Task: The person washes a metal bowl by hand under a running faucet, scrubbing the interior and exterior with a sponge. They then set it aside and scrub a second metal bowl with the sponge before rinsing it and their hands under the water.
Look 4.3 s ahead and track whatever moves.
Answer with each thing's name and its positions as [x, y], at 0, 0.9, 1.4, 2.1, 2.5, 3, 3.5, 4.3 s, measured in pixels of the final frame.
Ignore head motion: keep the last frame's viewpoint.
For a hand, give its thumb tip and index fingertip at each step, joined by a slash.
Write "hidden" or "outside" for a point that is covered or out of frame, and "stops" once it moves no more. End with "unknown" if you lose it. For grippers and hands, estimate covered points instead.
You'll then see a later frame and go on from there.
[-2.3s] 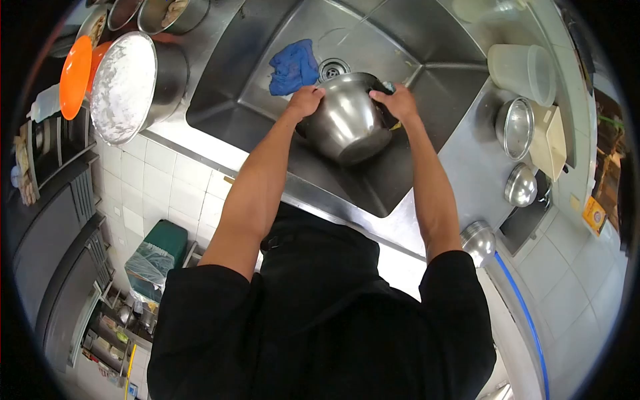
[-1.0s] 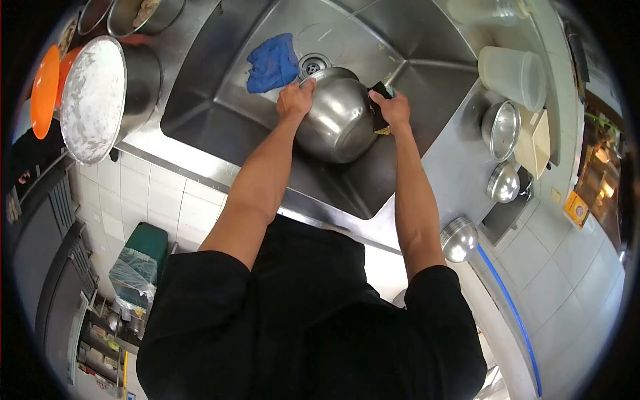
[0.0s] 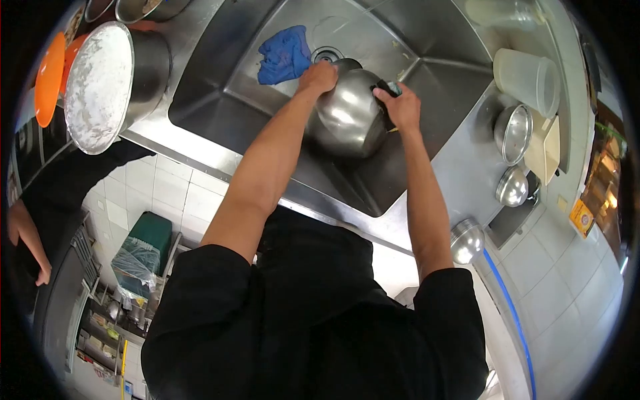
large stainless steel bowl: [346, 110] [358, 29] [381, 30] [365, 38] [368, 31] [373, 26] [386, 35] [380, 35]
green and white sponge: [395, 89] [415, 23] [383, 35] [377, 51] [360, 42] [381, 33] [401, 42] [401, 41]
black and yellow abrasive sheet: [386, 105] [401, 38] [369, 46] [363, 59] [349, 45] [362, 39] [389, 33] [400, 34]
left hand: [335, 65]/[323, 70] outside/[352, 0] outside [369, 2]/[370, 9] [393, 12]/[379, 23] [381, 17]/[361, 18] [401, 16]/[381, 17] [405, 17]/[385, 15]
right hand: [377, 90]/[388, 87] [396, 23]/[413, 20] [371, 32]/[387, 31] [365, 46]/[379, 47] [348, 41]/[365, 38] [372, 27]/[387, 32] [402, 34]/[403, 47] [397, 46]/[409, 38]

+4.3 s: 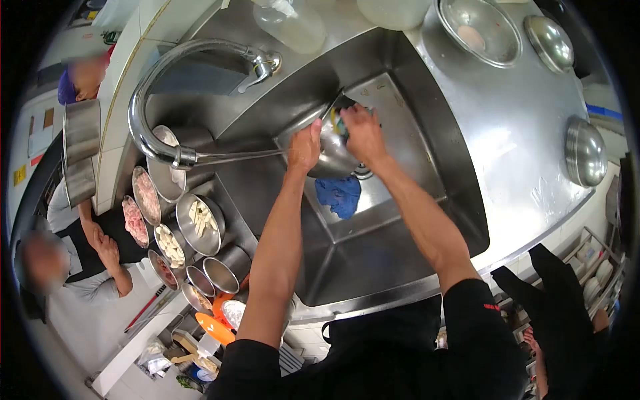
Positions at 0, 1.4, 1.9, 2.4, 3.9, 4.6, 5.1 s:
large stainless steel bowl: [335, 142] [336, 138] [336, 142] [334, 141] [326, 146] [322, 149] [319, 149]
green and white sponge: [346, 122] [334, 99] [334, 116] [341, 103] [332, 101] [327, 111] [330, 119]
left hand: [318, 117]/[318, 124] [312, 140]/[306, 152] [315, 139]/[311, 149] [313, 144]/[306, 153] [307, 129]/[307, 125] [299, 155]/[292, 154] [296, 148]/[292, 153]
right hand: [351, 127]/[345, 112] [338, 100]/[333, 98] [335, 120]/[331, 114] [347, 106]/[340, 102] [335, 103]/[332, 99] [333, 115]/[327, 110] [324, 131]/[321, 122]

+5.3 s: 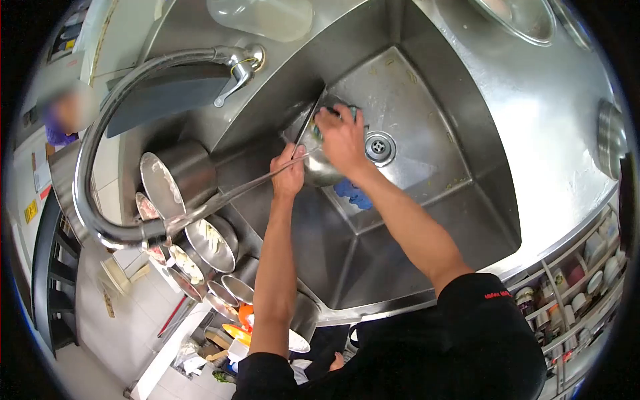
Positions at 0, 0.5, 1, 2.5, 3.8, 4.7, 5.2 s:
large stainless steel bowl: [329, 143] [335, 146] [328, 145] [332, 145] [342, 145] [354, 144] [350, 150]
green and white sponge: [326, 122] [337, 108] [323, 123] [337, 149] [489, 214] [581, 115] hidden
black and yellow abrasive sheet: [336, 121] [339, 112] [331, 118] [339, 131] [457, 185] [491, 76] hidden
left hand: [302, 146]/[298, 153] [311, 149]/[308, 157] [307, 137]/[303, 127] [325, 94]/[317, 102] [339, 167]/[335, 144] [359, 205]/[361, 194] [339, 166]/[336, 151]
right hand: [326, 130]/[319, 115] [333, 115]/[328, 108] [324, 124]/[321, 116] [346, 156]/[331, 139] [463, 228]/[462, 205] unknown

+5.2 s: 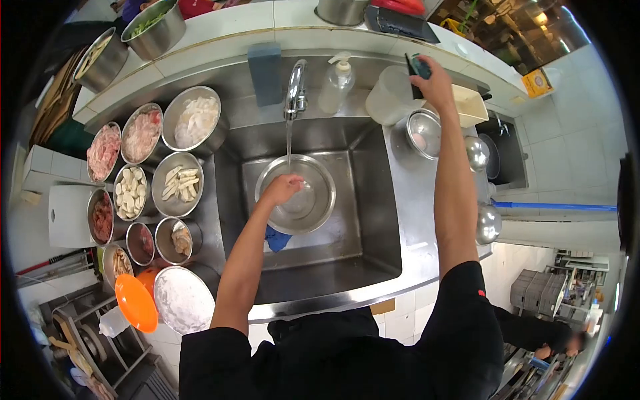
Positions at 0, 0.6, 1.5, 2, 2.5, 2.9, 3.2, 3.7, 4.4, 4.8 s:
large stainless steel bowl: [295, 194] [295, 194] [295, 194] [295, 194] [295, 194] [295, 194] [293, 196] [302, 183] [314, 211] [311, 206]
green and white sponge: [421, 68] [341, 207] [359, 211] [399, 82] [412, 89] [424, 97] [372, 216] [348, 174] [320, 180] [312, 184]
black and yellow abrasive sheet: [414, 78] [338, 192] [338, 234] [297, 242] [263, 247] stops
left hand: [302, 187]/[301, 180] [339, 194]/[342, 194] [329, 221]/[335, 225] [297, 251]/[291, 246] [293, 217]/[291, 217] [314, 184]/[302, 191] [315, 235]/[316, 224] [300, 148]/[293, 155] [311, 174]/[304, 183] [300, 180]/[298, 182]
right hand: [409, 80]/[416, 60] [346, 220]/[348, 190] [362, 223]/[368, 206] [406, 87]/[406, 81] [388, 99]/[386, 97] [434, 98]/[433, 92] [382, 205]/[364, 201] [354, 166]/[348, 161] [321, 177]/[327, 171] [298, 193]/[307, 178]

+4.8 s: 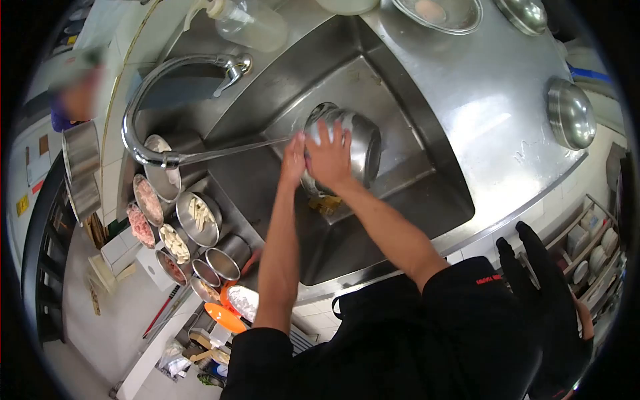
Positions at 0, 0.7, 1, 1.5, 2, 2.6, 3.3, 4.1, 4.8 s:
large stainless steel bowl: [342, 150] [347, 151] [343, 157] [336, 152] [339, 150] [343, 149] [338, 157] [362, 142] [363, 158]
green and white sponge: [320, 135] [327, 119] [340, 118] [335, 137] [317, 140] [320, 151] [315, 121] [347, 130] [375, 139]
left hand: [305, 137]/[309, 135] [310, 154]/[318, 154] [312, 170]/[316, 173] [296, 124]/[300, 123] [298, 121]/[307, 118] [294, 124]/[309, 129] [299, 130]/[299, 135] [394, 167]/[374, 152] [334, 170]/[343, 158]
right hand: [309, 156]/[309, 133] [318, 131]/[328, 110] [334, 119]/[333, 116] [329, 143]/[339, 120] [306, 160]/[305, 143] [313, 172]/[312, 154] [313, 124]/[317, 111] [318, 126]/[324, 118] [371, 141]/[375, 125]

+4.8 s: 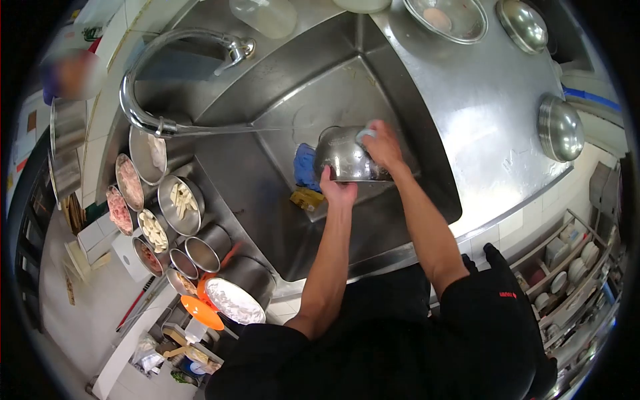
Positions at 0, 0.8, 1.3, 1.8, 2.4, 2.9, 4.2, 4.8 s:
large stainless steel bowl: [352, 156] [336, 167] [352, 170] [355, 178] [338, 152] [321, 184] [317, 151] [326, 145]
green and white sponge: [367, 137] [371, 151] [378, 130] [355, 169] [347, 173] [339, 159] [349, 161] [319, 127]
left hand: [323, 165]/[333, 154] [305, 187]/[314, 182] [328, 208]/[332, 203] [331, 154]/[331, 144] [299, 140]/[311, 140] [279, 186]/[287, 185] [316, 198]/[318, 191] [289, 156]/[281, 145]
right hand: [363, 138]/[368, 123] [367, 151]/[383, 142] [377, 124]/[385, 123] [357, 178]/[349, 173] [343, 185]/[345, 162] [331, 166]/[337, 145] [350, 162]/[344, 154] [321, 131]/[322, 122]

